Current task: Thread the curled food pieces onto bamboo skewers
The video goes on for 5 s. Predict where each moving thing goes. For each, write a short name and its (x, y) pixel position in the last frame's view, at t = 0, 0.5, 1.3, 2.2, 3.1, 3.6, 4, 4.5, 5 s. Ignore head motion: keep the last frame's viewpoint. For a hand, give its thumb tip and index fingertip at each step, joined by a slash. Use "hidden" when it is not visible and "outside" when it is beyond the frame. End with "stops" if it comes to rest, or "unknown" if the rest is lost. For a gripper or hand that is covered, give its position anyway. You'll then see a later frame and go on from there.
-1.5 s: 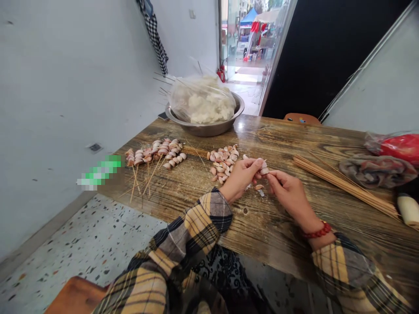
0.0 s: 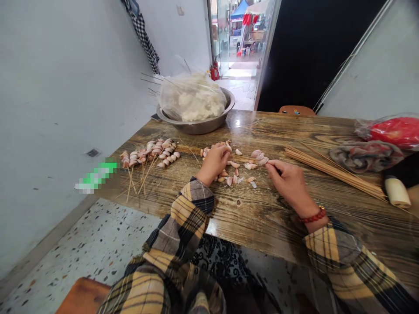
curved garlic clove: hidden hidden hidden (236, 145) (245, 140) (241, 141) (240, 140) stops
left hand: (229, 153)/(232, 155) (224, 153)/(224, 146) (229, 170)/(228, 171) (240, 146)/(238, 151) (246, 142)/(247, 142) (242, 141)/(244, 142) (241, 140)/(243, 140) (242, 140)/(244, 138) (245, 140)/(245, 138)

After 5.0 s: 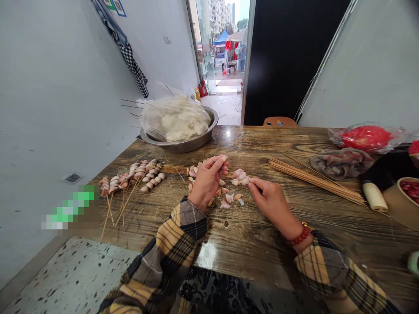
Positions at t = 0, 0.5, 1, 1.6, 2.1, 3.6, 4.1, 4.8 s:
curved garlic clove: (223, 158) (224, 159) (225, 162) (228, 164) (234, 163) (232, 160) (231, 162) (232, 164)
left hand: (227, 160)/(227, 158) (224, 159)/(227, 156) (224, 159)/(231, 164) (228, 163)/(235, 166) (246, 173)/(248, 171) (241, 169)/(245, 170) (236, 165)/(240, 168) (231, 161)/(236, 165)

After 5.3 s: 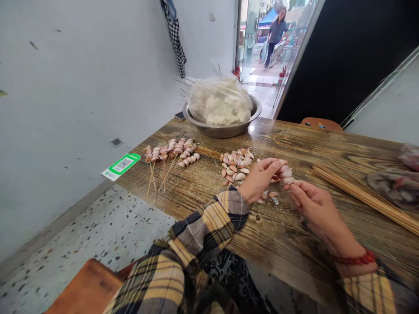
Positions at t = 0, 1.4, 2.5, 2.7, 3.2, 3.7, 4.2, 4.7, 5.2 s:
bamboo skewer with garlic cloves: (285, 174) (291, 165) (288, 167) (287, 168) (287, 168) (284, 170) (282, 172) (283, 174) (286, 169)
left hand: (288, 163)/(291, 166) (259, 166)/(265, 165) (262, 167)/(266, 169) (259, 165)/(263, 168) (256, 160)/(261, 163) (262, 156)/(264, 159) (271, 162)/(267, 157) (271, 165)/(267, 160) (269, 157)/(264, 151)
right hand: (291, 186)/(285, 190) (300, 176)/(291, 180) (297, 178)/(289, 183) (297, 177)/(289, 183) (296, 178)/(288, 184) (294, 179)/(286, 187) (294, 182)/(284, 186) (291, 187)/(287, 187) (296, 181)/(289, 185)

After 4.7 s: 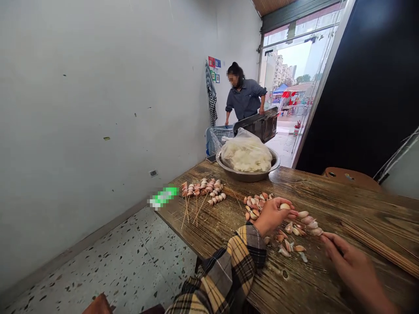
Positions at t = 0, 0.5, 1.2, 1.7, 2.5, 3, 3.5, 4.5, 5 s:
curved garlic clove: (285, 207) (282, 200) (289, 200) (290, 200) (287, 199) (290, 199) (289, 196) (291, 197) (293, 197)
left hand: (296, 212)/(292, 207) (293, 204)/(288, 197) (297, 205)/(295, 196) (296, 203)/(294, 199) (289, 197)/(289, 200) (291, 199)/(291, 196) (292, 198)/(292, 196) (294, 199)/(292, 196) (296, 200)/(290, 195)
right hand: (321, 240)/(317, 240) (324, 233)/(318, 237) (320, 232)/(312, 235) (319, 233)/(312, 236) (316, 232)/(310, 238) (321, 233)/(314, 236) stops

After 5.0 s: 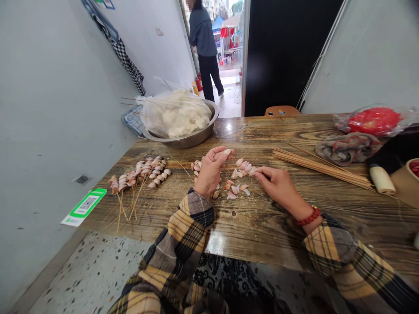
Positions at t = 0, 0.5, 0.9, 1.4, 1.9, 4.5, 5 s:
bamboo skewer with garlic cloves: (246, 167) (245, 168) (245, 168) (244, 167) (244, 160) (128, 183) (128, 177)
curved garlic clove: (227, 152) (226, 154) (228, 154) (234, 157) (237, 150) hidden hidden
left hand: (229, 154)/(225, 150) (226, 151)/(234, 156) (229, 153)/(233, 157) (236, 156)/(240, 163) (233, 154)/(237, 160) unknown
right hand: (256, 174)/(251, 177) (254, 174)/(251, 178) (254, 175)/(250, 179) (252, 174)/(249, 181) (253, 172)/(248, 174) (127, 199)/(135, 206) (102, 196)/(125, 202)

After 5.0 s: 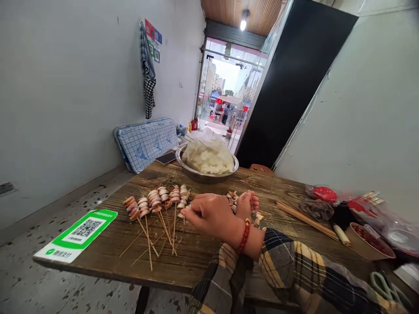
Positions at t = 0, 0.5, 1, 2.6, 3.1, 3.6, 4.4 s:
right hand: (183, 211)/(198, 221) (272, 214)/(261, 203) (283, 276)/(270, 258) (300, 203)/(295, 199) (296, 202)/(297, 200) (296, 206)/(296, 208) (275, 206)/(269, 201)

